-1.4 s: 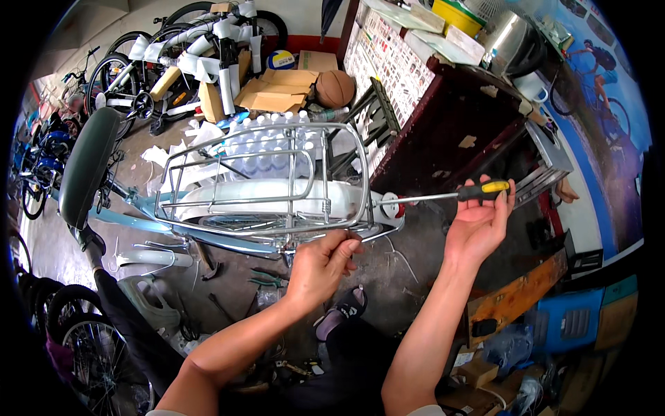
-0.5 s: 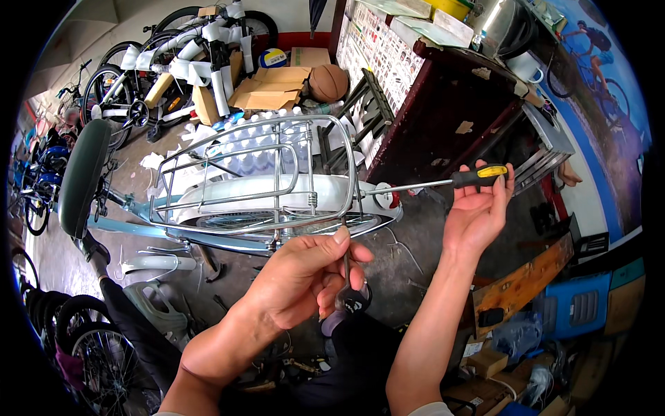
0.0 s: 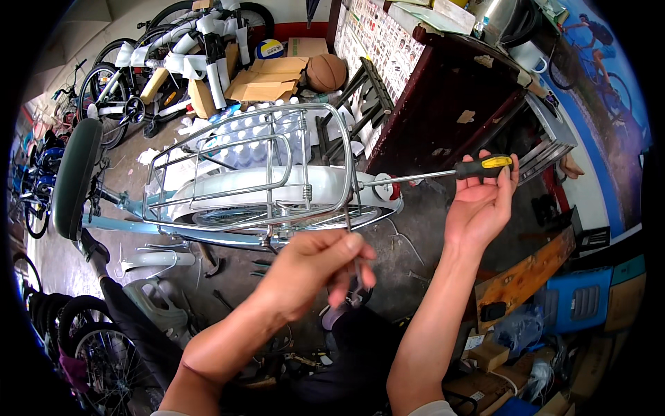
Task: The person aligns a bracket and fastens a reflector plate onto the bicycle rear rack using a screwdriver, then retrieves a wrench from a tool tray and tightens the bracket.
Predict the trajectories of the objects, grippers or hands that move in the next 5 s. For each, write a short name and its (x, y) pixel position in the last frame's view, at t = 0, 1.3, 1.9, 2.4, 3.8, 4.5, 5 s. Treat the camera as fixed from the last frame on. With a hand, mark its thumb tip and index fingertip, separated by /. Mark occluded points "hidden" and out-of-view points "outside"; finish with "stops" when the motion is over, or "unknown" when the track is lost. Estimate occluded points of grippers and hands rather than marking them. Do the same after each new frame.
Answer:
metal ring wrench: (353, 250) (343, 255) (350, 258) (332, 232) (343, 248) (341, 256) (345, 246)
left hand: (355, 236)/(370, 257) (342, 231)/(361, 259) (343, 231)/(372, 259) (340, 236)/(350, 250) (341, 232)/(361, 260) (337, 223)/(357, 259) (350, 248)/(359, 253)

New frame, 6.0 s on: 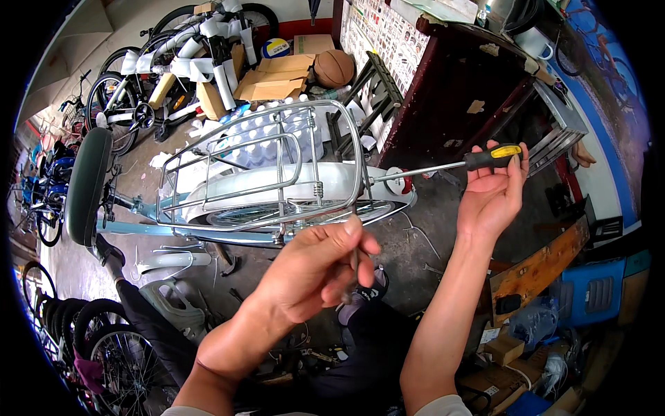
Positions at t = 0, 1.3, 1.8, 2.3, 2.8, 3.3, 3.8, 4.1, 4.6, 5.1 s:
metal ring wrench: (355, 250) (358, 250) (355, 235) (359, 226) (357, 224) (358, 218) (360, 208) (361, 205) (360, 215) (352, 231)
left hand: (352, 218)/(375, 251) (351, 217)/(375, 251) (363, 232)/(376, 252) (368, 232)/(375, 240) (369, 231)/(374, 241) (367, 227)/(368, 230) (371, 217)/(368, 213) (370, 213)/(366, 210) (367, 224)/(363, 222) (356, 230)/(368, 246)

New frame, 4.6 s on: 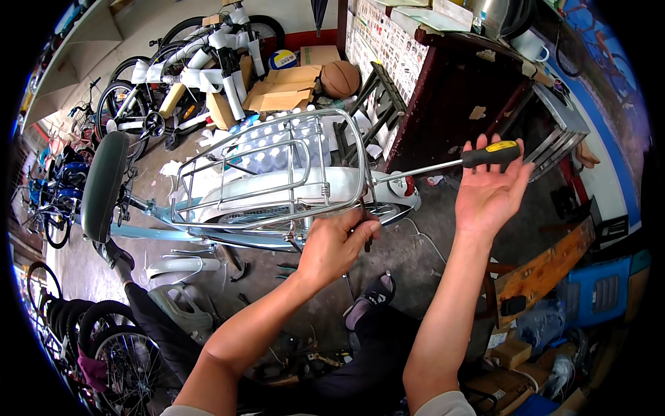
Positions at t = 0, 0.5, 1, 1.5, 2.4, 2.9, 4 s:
black and yellow screwdriver: (460, 161) (459, 162) (458, 164) (456, 163) (452, 163) (445, 162) (451, 190)
metal ring wrench: (366, 216) (358, 230) (360, 236) (368, 219) (352, 244) (333, 260) (341, 90)
left hand: (372, 225)/(369, 224) (361, 228)/(373, 245) (366, 229)/(378, 248) (374, 221)/(380, 220) (353, 224)/(373, 252) (326, 279)/(335, 276) (329, 84)/(332, 81)
right hand: (526, 165)/(517, 142) (515, 157)/(514, 146) (524, 162)/(514, 143) (509, 155)/(508, 140) (504, 153)/(505, 137) (499, 152)/(498, 140) (502, 186)/(502, 164)

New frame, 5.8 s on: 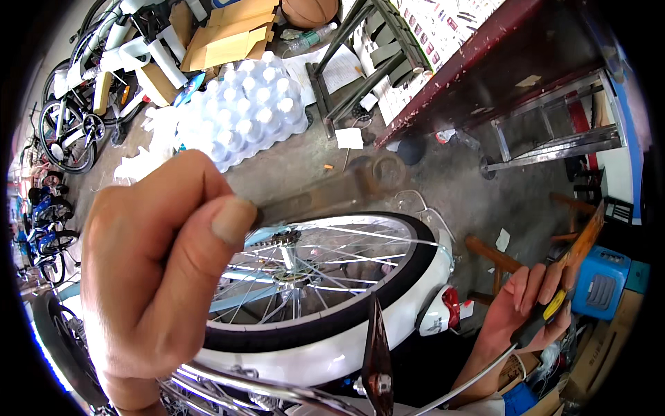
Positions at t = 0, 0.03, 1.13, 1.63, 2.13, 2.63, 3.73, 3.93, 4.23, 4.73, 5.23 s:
black and yellow screwdriver: (511, 348) (512, 346) (489, 325) (493, 331) (494, 335) (495, 335) (505, 317) (512, 306) (532, 296) (552, 285) (534, 291)
metal ring wrench: (296, 203) (292, 198) (282, 223) (286, 257) (296, 260) (308, 289) (371, 286) (366, 243) (432, 304) (403, 254) (372, 203)
left hand: (238, 197)/(220, 222) (234, 196)/(222, 217) (244, 246)/(260, 234) (246, 260)/(254, 251) (249, 278)/(264, 253) (264, 292)/(272, 283) (303, 289)/(321, 267) (311, 262)/(309, 237) (336, 273)/(333, 258) (355, 300)/(356, 265) (312, 216)/(300, 197)
right hand: (573, 300)/(567, 283) (573, 300)/(566, 283) (559, 288)/(553, 271) (562, 294)/(557, 274) (563, 298)/(560, 276) (562, 299)/(558, 279) (566, 291)/(555, 279) (568, 287)/(557, 274) (576, 279)/(569, 269) (578, 275)/(572, 263) (578, 276)/(572, 263)

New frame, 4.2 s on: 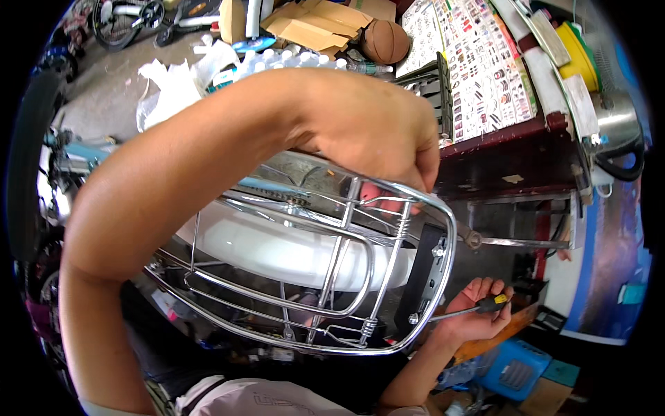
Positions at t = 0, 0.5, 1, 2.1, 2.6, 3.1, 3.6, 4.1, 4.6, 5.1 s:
black and yellow screwdriver: (474, 309) (490, 305) (476, 305) (453, 307) (447, 297) (448, 297) (448, 295) (447, 295) (449, 293) (455, 297)
metal ring wrench: (457, 227) (448, 198) (439, 172) (411, 29) (318, 392) (325, 393) (325, 387) (324, 389) (313, 343) (315, 338)
left hand: (415, 195)/(403, 194) (430, 206)/(419, 200) (408, 165)/(392, 156) (402, 33)/(379, 40) (296, 389)/(319, 387) (312, 376)/(314, 378) (313, 378)/(296, 394) (312, 378)/(298, 388) (299, 354)/(281, 368) (303, 346)/(283, 364)
right hand: (510, 303)/(506, 292) (511, 301)/(508, 291) (512, 300)/(508, 289) (501, 309)/(503, 286) (498, 297)/(501, 276) (497, 297)/(500, 276) (499, 296)/(501, 275) (499, 296)/(500, 277) (500, 292)/(499, 277) (504, 298)/(503, 283)

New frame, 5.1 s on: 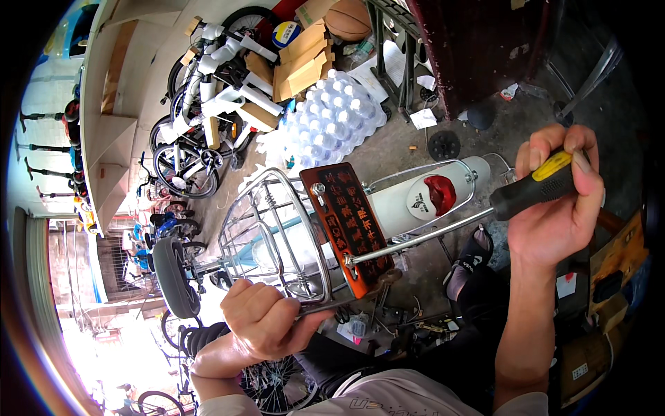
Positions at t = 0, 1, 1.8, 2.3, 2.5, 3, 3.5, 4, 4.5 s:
black and yellow screwdriver: (489, 210) (484, 208) (487, 204) (484, 216) (485, 216) (489, 222) (496, 196) (507, 148) (512, 152)
metal ring wrench: (332, 304) (330, 310) (330, 320) (347, 357) (220, 186) (266, 137) (254, 352) (357, 287) (369, 297)
left hand: (325, 312)/(288, 320) (330, 331)/(288, 332) (330, 324)/(290, 330) (332, 362)/(306, 340) (193, 240)/(194, 213) (247, 148)/(253, 142) (234, 339)/(251, 341) (352, 292)/(373, 307) (361, 291)/(387, 315)
right hand: (583, 162)/(565, 138) (579, 154)/(559, 131) (578, 155)/(560, 131) (578, 169)/(564, 143) (579, 174)/(564, 145) (583, 177)/(568, 150) (587, 164)/(574, 131) (584, 130)/(577, 84) (609, 149)/(584, 64)

